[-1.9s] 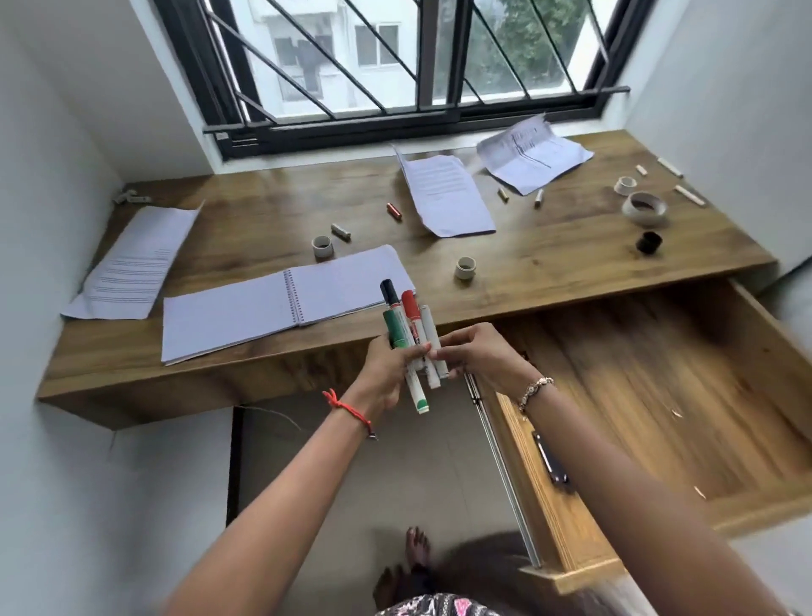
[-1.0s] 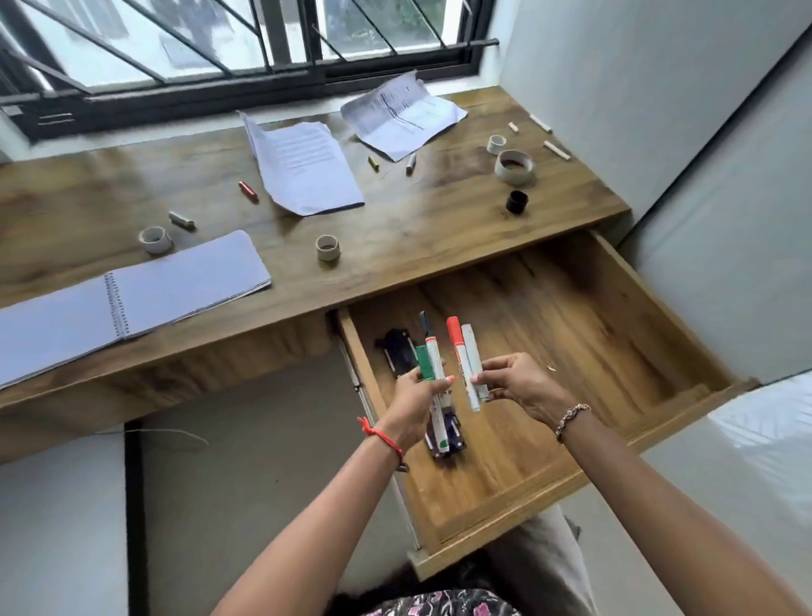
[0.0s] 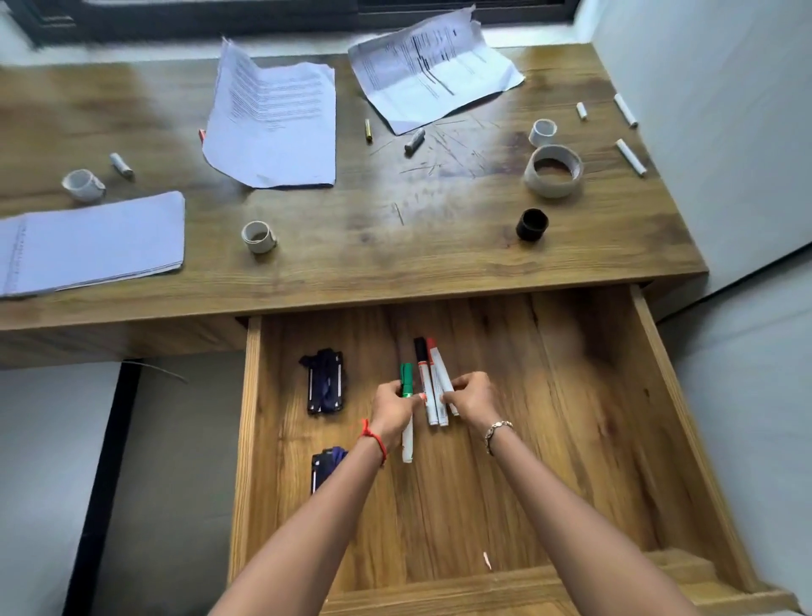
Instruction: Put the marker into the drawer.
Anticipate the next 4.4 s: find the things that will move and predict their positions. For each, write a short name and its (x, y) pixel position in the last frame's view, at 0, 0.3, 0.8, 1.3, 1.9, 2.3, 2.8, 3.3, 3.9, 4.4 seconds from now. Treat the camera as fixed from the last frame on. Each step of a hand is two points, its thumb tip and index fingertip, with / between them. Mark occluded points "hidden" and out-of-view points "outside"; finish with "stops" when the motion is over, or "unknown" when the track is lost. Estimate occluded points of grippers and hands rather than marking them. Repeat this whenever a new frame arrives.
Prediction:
white chalk sticks: (619, 131) (619, 131) (619, 131) (619, 131) (619, 131) (619, 131) (619, 131) (619, 131) (624, 115) (594, 109)
left hand: (423, 394)/(417, 387) (415, 384)/(401, 367) (410, 385)/(403, 359) (413, 395)/(403, 363) (385, 387)/(393, 368) (379, 345)/(390, 332) (396, 304)/(412, 296) (481, 222)/(485, 205) (511, 159)/(499, 134) (510, 154)/(500, 133)
right hand: (444, 394)/(450, 386) (450, 378)/(460, 372) (448, 385)/(452, 381) (462, 392)/(464, 386) (472, 393)/(467, 390) (479, 364)/(472, 363) (513, 310)/(505, 310) (637, 195)/(636, 186) (623, 126)/(632, 128) (577, 108)/(583, 110)

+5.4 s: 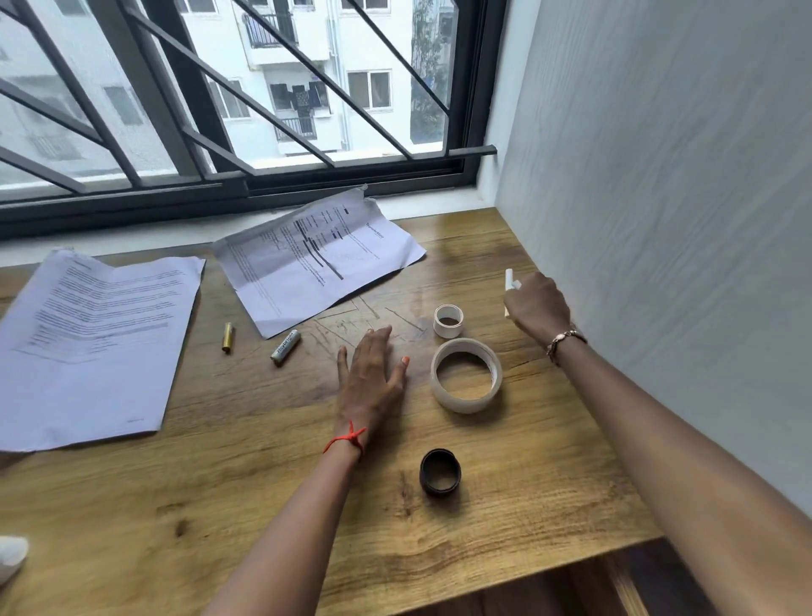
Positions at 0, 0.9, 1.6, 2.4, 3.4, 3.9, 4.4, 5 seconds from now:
white chalk sticks: (511, 290) outside outside outside outside outside outside outside
left hand: (404, 354)/(388, 322) outside outside outside outside outside outside outside
right hand: (514, 294)/(513, 305) outside outside outside outside outside outside outside

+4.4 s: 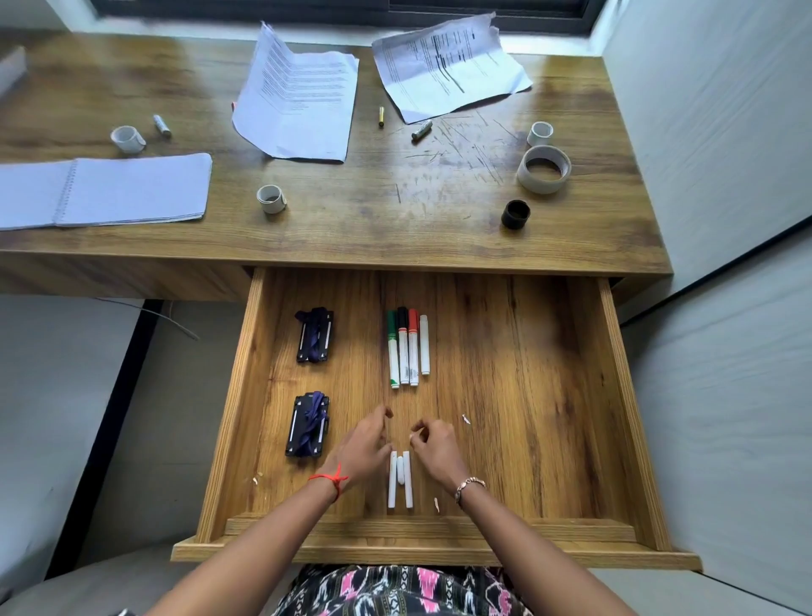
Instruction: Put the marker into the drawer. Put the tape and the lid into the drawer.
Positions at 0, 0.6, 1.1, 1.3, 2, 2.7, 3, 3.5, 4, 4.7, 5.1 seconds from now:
large clear tape roll: (544, 169) (544, 169) (540, 167) (542, 172) (521, 238) (512, 353) stops
small white tape roll: (540, 135) (540, 135) (540, 135) (540, 135) (540, 135) (540, 135) (540, 135) (540, 135) (540, 135) (513, 200) (527, 347)
left hand: (394, 442)/(395, 416) (387, 301)/(388, 280) (432, 253)/(415, 208) (434, 254)/(415, 207) (427, 275)/(410, 226) (394, 356)/(390, 309) (397, 321)/(395, 276) (417, 246)/(413, 208) (436, 220)/(422, 186) (436, 218)/(421, 187) (427, 323)/(423, 268)
right hand: (413, 433)/(412, 429) (452, 303)/(447, 300) (551, 168)/(549, 158) (544, 188)/(545, 178) (519, 273)/(523, 264) (506, 370)/(514, 369) (519, 297)/(526, 288) (510, 221)/(523, 188) (537, 145)/(543, 144) (500, 203)/(517, 207) (513, 359)/(524, 365)

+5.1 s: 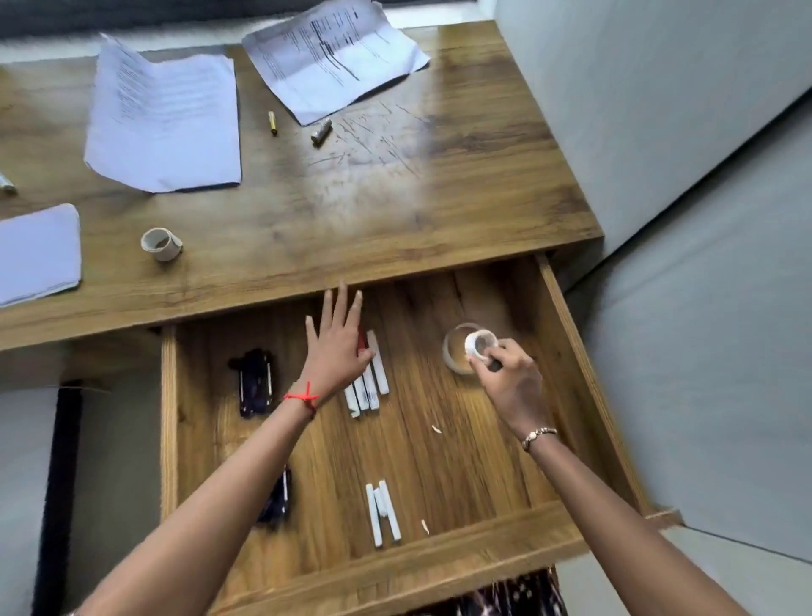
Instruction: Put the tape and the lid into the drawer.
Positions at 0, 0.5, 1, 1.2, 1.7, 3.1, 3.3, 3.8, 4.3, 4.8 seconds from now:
small white tape roll: (481, 345) (492, 428) (492, 428) (492, 428) (492, 428) (492, 428) (492, 428) hidden hidden hidden
black lid: hidden hidden (495, 473) (491, 474) hidden (484, 409) (484, 409) hidden hidden hidden
wooden drawer: (387, 432) (387, 432) (387, 432) (387, 432) (387, 432) (382, 360) (378, 339) (379, 312) (379, 311) (382, 298)
left hand: (372, 345)/(354, 287) (358, 491)/(351, 433) (351, 490)/(349, 437) (350, 494)/(349, 440) (341, 521)/(335, 467) (374, 481)/(344, 432) (367, 431)/(344, 372) (341, 334)/(321, 263) (329, 315)/(320, 255) (324, 325)/(317, 270)
right hand: (469, 361)/(481, 364) (481, 448)/(495, 432) (473, 484)/(499, 451) (463, 476)/(500, 440) (451, 493)/(472, 466) (434, 452)/(445, 410) (416, 425)/(418, 361) (396, 327)/(390, 241) (394, 298)/(387, 228) (369, 311)/(388, 245)

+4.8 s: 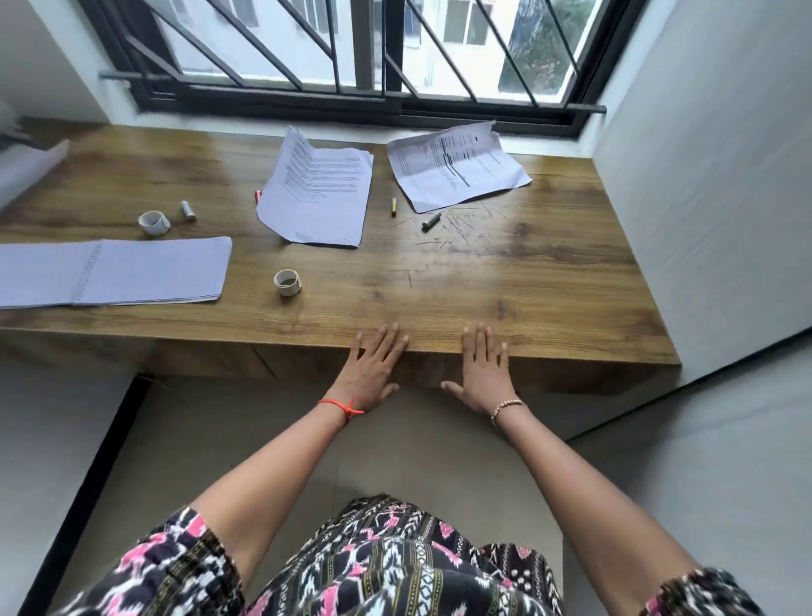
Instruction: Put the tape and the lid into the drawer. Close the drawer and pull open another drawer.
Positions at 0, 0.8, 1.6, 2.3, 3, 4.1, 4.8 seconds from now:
wooden drawer: (127, 356) (127, 356) (127, 356) (76, 357) (96, 359) (61, 429) (66, 457)
left hand: (399, 382)/(406, 331) (190, 405)/(180, 353) (38, 373)/(32, 354) (12, 345)/(69, 346) (9, 352)/(51, 353) outside outside
right hand: (442, 379)/(471, 325) (243, 379)/(258, 334) (113, 376)/(117, 379) (180, 371)/(173, 369) (193, 367)/(169, 358) (25, 513)/(52, 527) outside

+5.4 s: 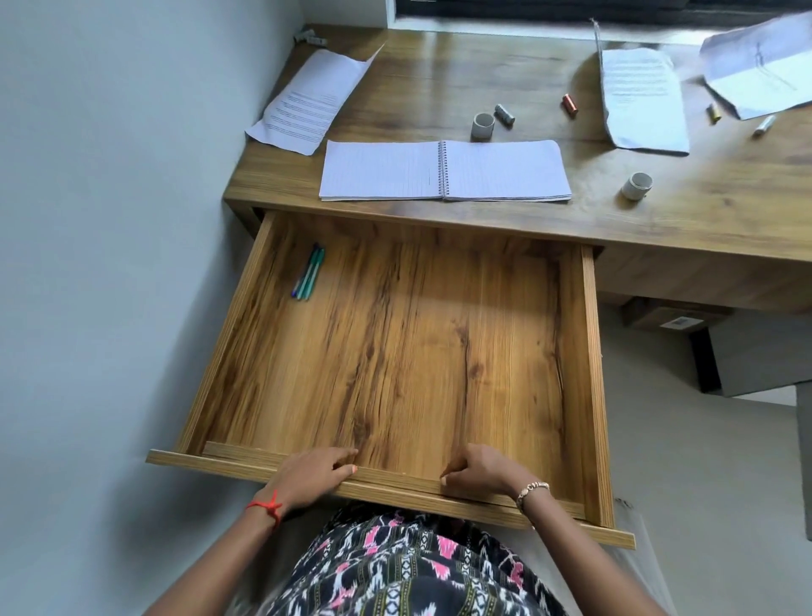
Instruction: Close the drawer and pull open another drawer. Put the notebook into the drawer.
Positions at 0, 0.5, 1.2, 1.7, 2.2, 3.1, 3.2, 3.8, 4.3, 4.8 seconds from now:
spiral notebook: (443, 170) (443, 170) (444, 169) (447, 185) (452, 191) (392, 208) (384, 215) (352, 319) (318, 373) (296, 380)
left hand: (359, 464)/(361, 442) (355, 281)/(348, 264) (346, 161)/(326, 170) (354, 176)/(344, 182) (343, 212)/(336, 197) (356, 214)/(361, 203) (343, 221)/(351, 208) (309, 348)/(340, 334) (284, 426)/(285, 368) (280, 393)/(262, 366)
right hand: (441, 477)/(442, 476) (497, 272)/(493, 274) (533, 182)/(564, 181) (545, 216)/(562, 203) (566, 200)/(579, 186) (428, 191)/(430, 182) (449, 189)/(457, 194) (392, 312)/(383, 314) (346, 376)/(341, 372) (337, 363)/(338, 368)

